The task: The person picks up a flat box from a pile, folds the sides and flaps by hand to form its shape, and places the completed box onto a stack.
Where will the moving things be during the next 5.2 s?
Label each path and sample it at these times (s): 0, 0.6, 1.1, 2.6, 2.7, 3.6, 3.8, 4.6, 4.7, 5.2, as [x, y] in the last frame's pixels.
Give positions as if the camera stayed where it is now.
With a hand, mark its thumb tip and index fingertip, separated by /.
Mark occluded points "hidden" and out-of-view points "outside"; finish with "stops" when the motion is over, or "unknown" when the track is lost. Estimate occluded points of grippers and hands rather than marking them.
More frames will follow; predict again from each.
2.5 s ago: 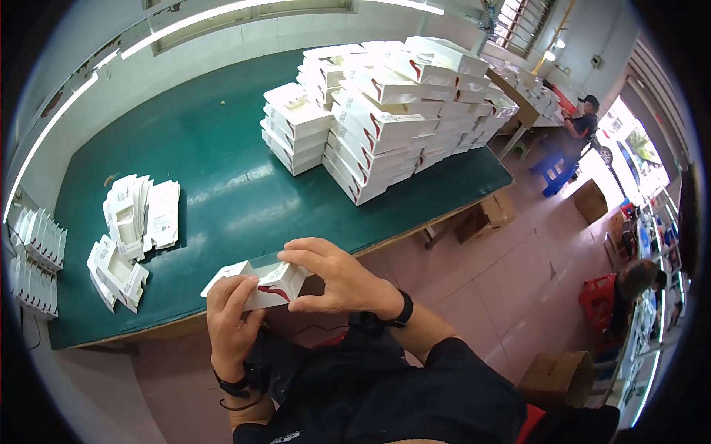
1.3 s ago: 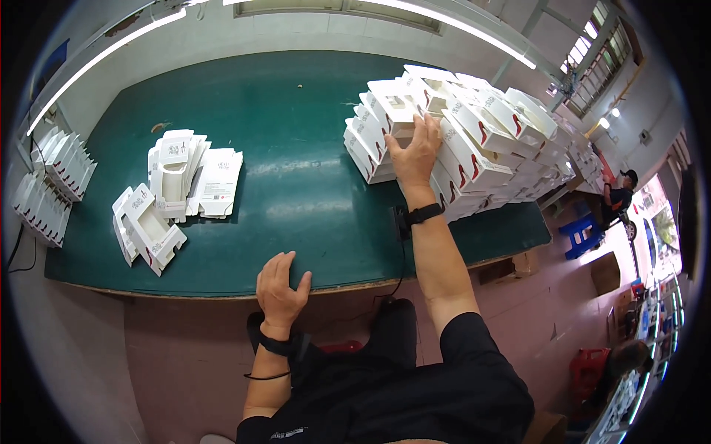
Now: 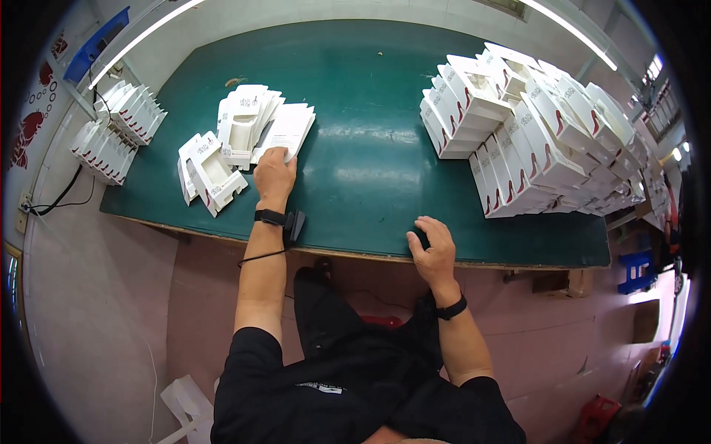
white window box with red shoe print: [286, 132] [302, 149] [364, 210] [393, 263] [394, 263] [380, 280] [373, 293] [398, 273] [399, 273] [399, 279]
left hand: [294, 160]/[285, 150] [263, 165]/[259, 161] [333, 214]/[328, 206] [367, 254]/[363, 221] [368, 255]/[364, 222] [345, 253]/[382, 244] [367, 254]/[399, 242] [381, 271]/[368, 228] [379, 275]/[362, 228] [380, 286]/[367, 237]
right hand: [412, 234]/[420, 224] [416, 232]/[423, 219] [388, 216]/[389, 196] [395, 259]/[412, 221] [395, 259]/[412, 222] [404, 263]/[386, 250] [393, 275]/[370, 266] [414, 270]/[432, 231] [414, 270]/[434, 230] [411, 276]/[424, 240]

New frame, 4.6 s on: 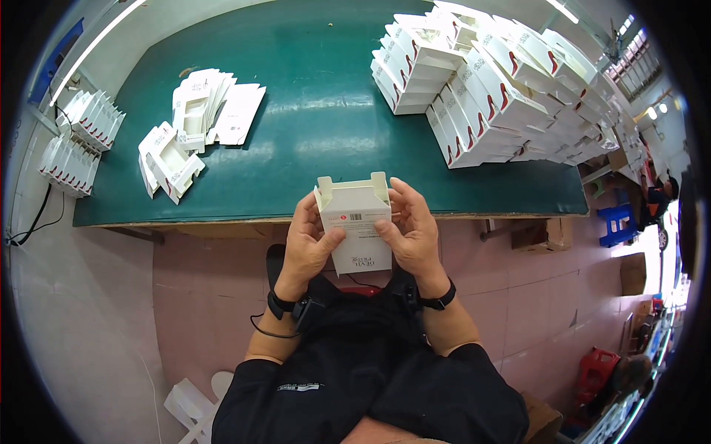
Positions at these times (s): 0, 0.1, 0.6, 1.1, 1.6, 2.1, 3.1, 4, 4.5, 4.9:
white window box with red shoe print: [357, 225] [358, 226] [358, 232] [355, 236] [354, 240] [358, 244] [356, 255] [355, 249] [354, 248] [357, 243]
left hand: [342, 229]/[325, 188] [340, 233]/[318, 188] [344, 245]/[324, 197] [342, 246]/[316, 206] [342, 252]/[314, 212] [345, 255]/[322, 216] [338, 253]/[339, 218] [341, 241]/[341, 223] [333, 233]/[331, 214] [342, 232]/[337, 209]

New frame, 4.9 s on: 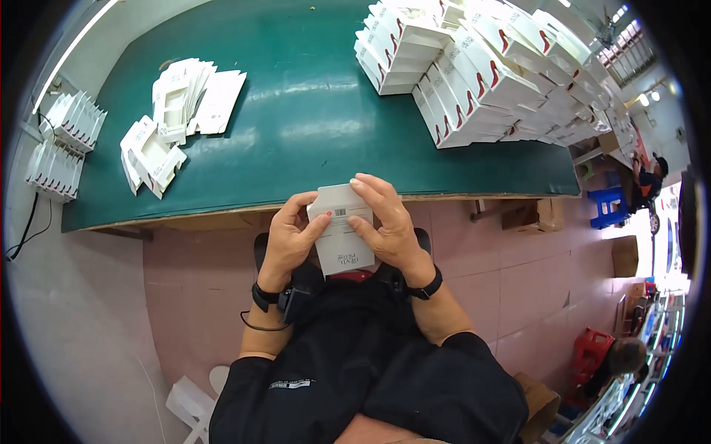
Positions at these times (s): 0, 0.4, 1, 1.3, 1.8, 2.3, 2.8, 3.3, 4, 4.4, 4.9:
white window box with red shoe print: [342, 229] [343, 231] [343, 235] [342, 235] [341, 235] [343, 229] [353, 215] [336, 206] outside [417, 2] [417, 0]
left hand: [327, 218]/[320, 194] [332, 223]/[320, 190] [335, 232]/[327, 212] [335, 234]/[327, 213] [335, 235]/[328, 212] [331, 228]/[323, 197] [336, 237]/[332, 199] [317, 229]/[322, 199] [307, 191]/[292, 159] stops
right hand: [350, 217]/[354, 188] [350, 220]/[356, 196] [351, 225]/[357, 209] [350, 224]/[358, 210] [349, 226]/[359, 209] [352, 221]/[363, 194] [377, 201]/[381, 173] [361, 242]/[365, 176] [397, 28]/[434, 5] [403, 23]/[435, 6] [401, 42]/[423, 19]

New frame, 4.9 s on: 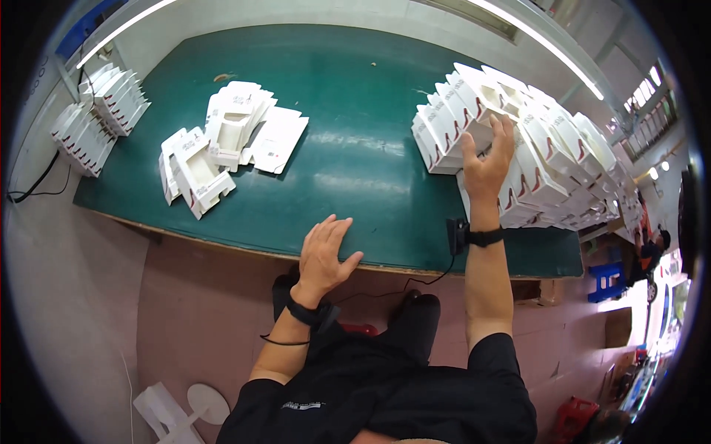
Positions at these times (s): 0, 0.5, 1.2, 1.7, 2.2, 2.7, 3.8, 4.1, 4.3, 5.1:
white window box with red shoe print: [278, 140] [278, 140] [278, 133] [291, 131] [333, 183] [383, 250] [376, 259] [375, 262] [382, 261] [376, 269]
left hand: [357, 253]/[348, 220] [345, 233]/[335, 203] [278, 165]/[268, 145] [265, 154]/[265, 146] [277, 196]/[277, 187] [342, 238]/[345, 223] [355, 255]/[351, 228] [367, 262]/[342, 224] [363, 260]/[340, 223] [360, 262]/[347, 245]
right hand: [467, 135]/[489, 117] [409, 238]/[419, 221] [404, 239]/[412, 228] [405, 239]/[412, 229] [410, 236]/[419, 222] [407, 254]/[410, 239] [386, 272]/[412, 236] [380, 276]/[397, 242] [389, 272]/[400, 241] [392, 271]/[386, 257]

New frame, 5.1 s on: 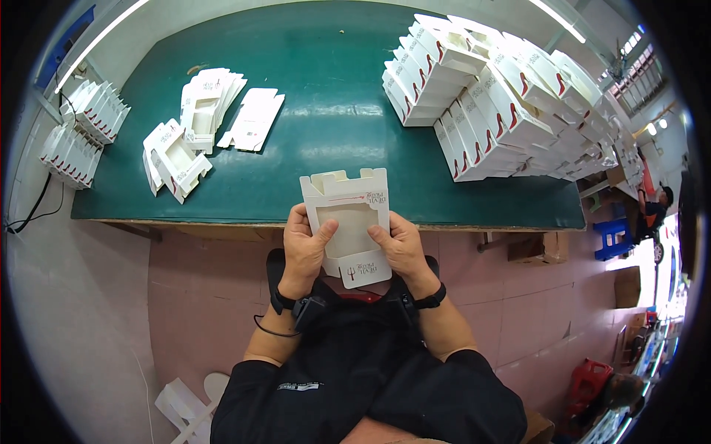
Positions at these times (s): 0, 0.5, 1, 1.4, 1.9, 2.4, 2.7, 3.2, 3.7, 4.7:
white window box with red shoe print: [349, 225] [347, 226] [337, 247] [349, 236] [366, 235] [368, 238] [371, 242] [375, 247] [375, 250] [373, 254]
left hand: [333, 220]/[321, 206] [332, 224]/[319, 210] [319, 229]/[346, 209] [322, 232]/[328, 200] [347, 240]/[324, 196] [352, 254]/[331, 200] [357, 259]/[337, 206] [361, 261]/[344, 214] [358, 258]/[339, 214] [355, 267]/[346, 224]
right hand: [370, 228]/[363, 215] [369, 229]/[365, 224] [360, 237]/[342, 236] [372, 237]/[358, 234] [383, 241]/[403, 200] [384, 246]/[399, 205] [385, 248]/[399, 213] [392, 245]/[404, 213] [395, 247]/[407, 216] [393, 253]/[406, 220]

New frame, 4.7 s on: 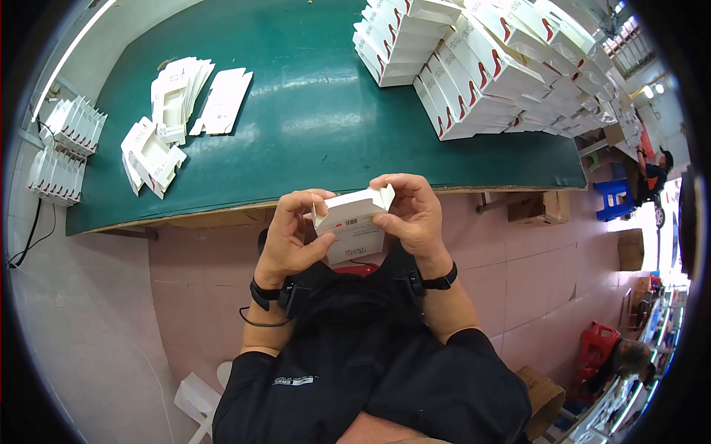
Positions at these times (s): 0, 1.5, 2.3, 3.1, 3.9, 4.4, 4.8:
white window box with red shoe print: [352, 225] [351, 226] [349, 224] [350, 228] [349, 227] [328, 202] [322, 173]
left hand: [335, 241]/[318, 196] [335, 222]/[336, 205] [337, 226]/[332, 200] [340, 229]/[335, 212] [338, 226]/[331, 203] [294, 199]/[281, 171] [279, 188]/[275, 176]
right hand: [374, 222]/[385, 186] [367, 209]/[365, 191] [360, 219]/[362, 200] [361, 221]/[366, 208] [360, 218]/[370, 194] [371, 227]/[379, 174] [380, 216]/[383, 167]

